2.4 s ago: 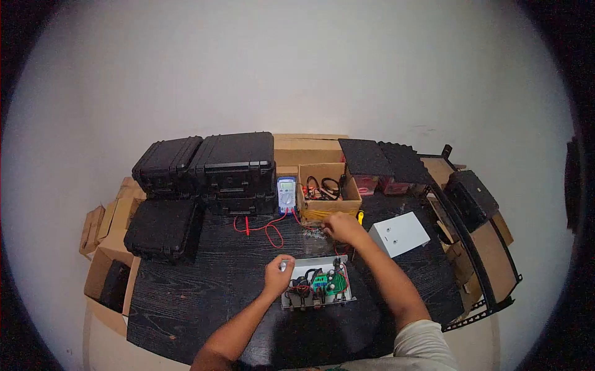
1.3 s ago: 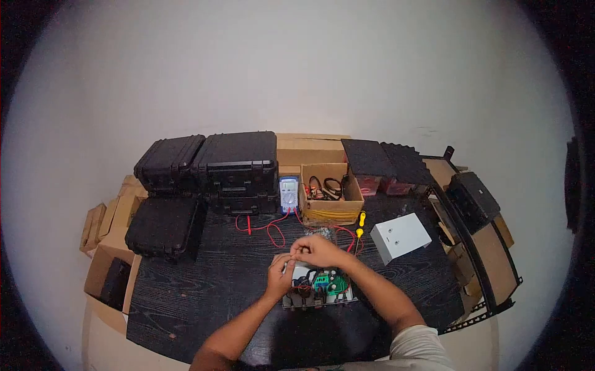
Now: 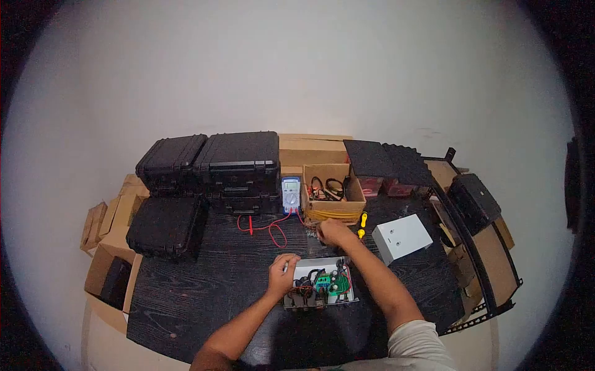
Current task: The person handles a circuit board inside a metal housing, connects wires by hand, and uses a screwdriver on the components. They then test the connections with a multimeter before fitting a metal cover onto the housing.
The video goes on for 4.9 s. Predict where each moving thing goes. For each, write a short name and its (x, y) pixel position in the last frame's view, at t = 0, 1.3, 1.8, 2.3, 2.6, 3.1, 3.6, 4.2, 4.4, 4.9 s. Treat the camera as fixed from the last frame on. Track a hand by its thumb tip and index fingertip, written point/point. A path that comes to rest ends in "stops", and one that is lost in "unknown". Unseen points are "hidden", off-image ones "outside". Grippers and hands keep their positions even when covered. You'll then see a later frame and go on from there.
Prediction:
small silver screw: (286, 265) (304, 264) (303, 265) (304, 265) (305, 266) (306, 262) (314, 254) hidden hidden hidden
left hand: (295, 259)/(297, 258) (304, 266)/(303, 263) (303, 267)/(303, 263) (305, 269)/(304, 264) (305, 270)/(303, 266) (302, 268)/(303, 263) (304, 277)/(304, 273) (303, 277)/(305, 271) (302, 279)/(305, 273) (295, 294)/(298, 279)
right hand: (320, 234)/(323, 233) (306, 264)/(303, 262) (305, 263)/(302, 261) (305, 262)/(304, 264) (308, 268)/(308, 264) (309, 266)/(309, 263) (318, 258)/(317, 253) (312, 273)/(309, 265) (313, 274)/(309, 268) (316, 281)/(309, 277)

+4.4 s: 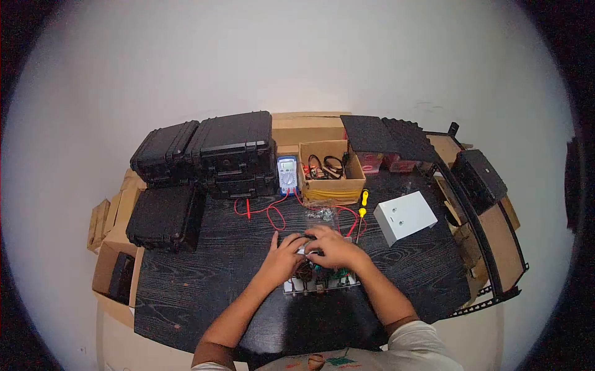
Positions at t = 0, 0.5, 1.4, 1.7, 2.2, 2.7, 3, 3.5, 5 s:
open metal housing with circuit board: (320, 269) (318, 268) (318, 268) (317, 268) (318, 268) (319, 268) (307, 274) (292, 283) (308, 241)
left hand: (300, 263)/(304, 256) (294, 279)/(297, 262) (296, 278)/(298, 264) (297, 276)/(296, 262) (296, 278)/(297, 263) (294, 262)/(294, 253) (280, 267)/(273, 268) (261, 311)/(258, 300) (316, 283)/(314, 263)
right hand: (312, 258)/(307, 251) (316, 265)/(308, 261) (314, 262)/(308, 260) (314, 262)/(305, 260) (313, 262)/(307, 260) (314, 262)/(305, 253) (324, 282)/(317, 272) (315, 288)/(309, 265) (349, 213)/(351, 194)

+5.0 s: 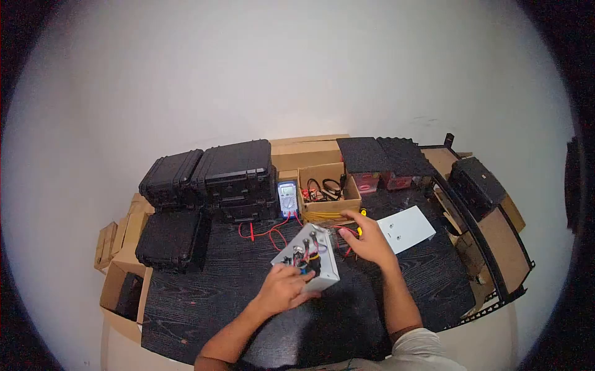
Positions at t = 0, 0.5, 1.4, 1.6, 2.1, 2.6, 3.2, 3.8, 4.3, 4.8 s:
open metal housing with circuit board: (306, 259) (305, 258) (294, 260) stops
left hand: (315, 297)/(312, 279) (314, 292)/(309, 278) (295, 274)/(301, 261) stops
right hand: (343, 231)/(344, 214) (324, 275)/(326, 271) (312, 271)/(312, 268) (312, 271)/(313, 268) (328, 227)/(330, 223) (325, 229)/(327, 228) (321, 230)/(323, 231) (318, 231)/(321, 230) (312, 255)/(312, 251) (308, 270)/(309, 266)

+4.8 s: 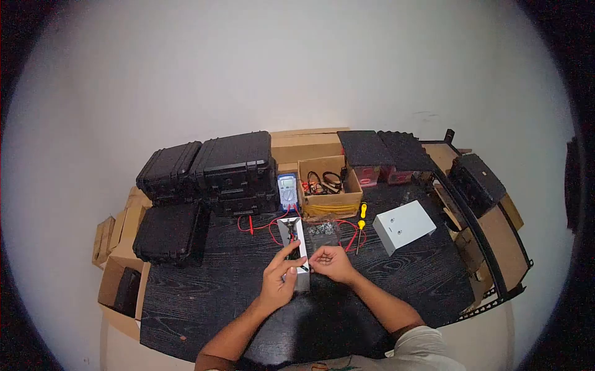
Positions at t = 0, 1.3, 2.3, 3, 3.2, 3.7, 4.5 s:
open metal housing with circuit board: (294, 254) (294, 254) (294, 254) (301, 254) (295, 255) (293, 267) (299, 274)
left hand: (295, 266)/(304, 258) (295, 267)/(304, 259) (298, 269)/(306, 259) (305, 286)/(278, 231) (299, 293)/(280, 235) (295, 294)/(287, 235) (302, 300)/(303, 250)
right hand: (309, 264)/(310, 260) (316, 270)/(317, 267) (308, 263)/(309, 267) (316, 251)/(318, 231) (312, 263)/(310, 230) (337, 236)/(336, 225) (332, 227)/(333, 224)

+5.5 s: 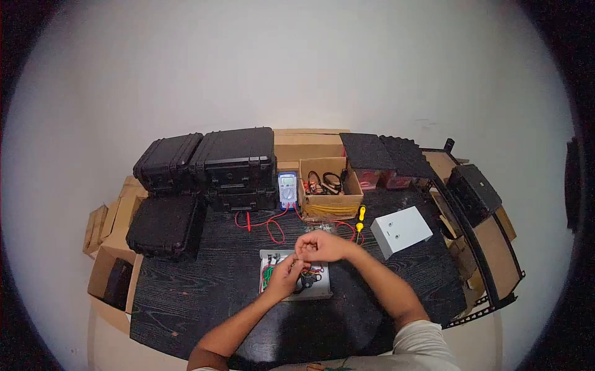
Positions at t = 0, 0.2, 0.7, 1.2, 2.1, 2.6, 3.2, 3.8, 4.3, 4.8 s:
open metal housing with circuit board: (296, 275) (296, 275) (296, 275) (296, 275) (295, 275) (296, 275) (278, 256) (289, 277) stops
small silver screw: (297, 257) (297, 257) hidden hidden (272, 241) (260, 237) hidden hidden hidden hidden
left hand: (302, 262)/(306, 259) (298, 262)/(304, 267) (300, 265)/(302, 270) (285, 256)/(293, 264) (267, 242)/(272, 241) (255, 238)/(261, 238) (260, 247)/(262, 241) (255, 242)/(261, 243) stops
right hand: (299, 261)/(300, 258) (302, 251)/(300, 247) (326, 226)/(327, 225) (327, 229)/(327, 226) (309, 301)/(292, 253) (307, 299)/(286, 258) (299, 289)/(296, 249) (307, 298)/(292, 267) (302, 281)/(300, 256) (330, 273)/(329, 269)

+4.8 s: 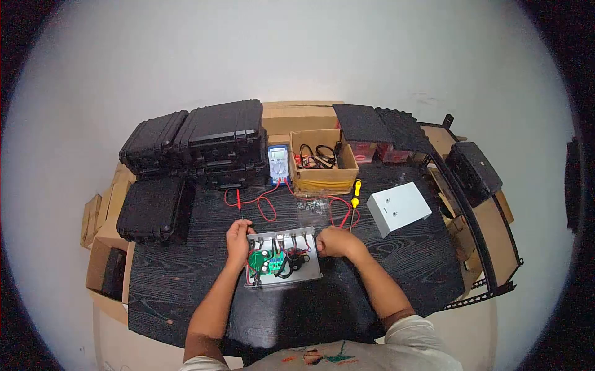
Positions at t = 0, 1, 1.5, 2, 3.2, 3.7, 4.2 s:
small silver screw: hidden (255, 223) (256, 224) (258, 224) (287, 234) stops
left hand: (244, 220)/(250, 223) (252, 222)/(258, 225) (253, 222)/(259, 225) (254, 224)/(260, 226) (282, 242)/(284, 238) stops
right hand: (323, 252)/(323, 248) (320, 202)/(324, 201) (319, 202)/(321, 201) (318, 208)/(318, 204) (291, 236)/(290, 231) (290, 238)/(286, 234) (292, 239)/(289, 238)

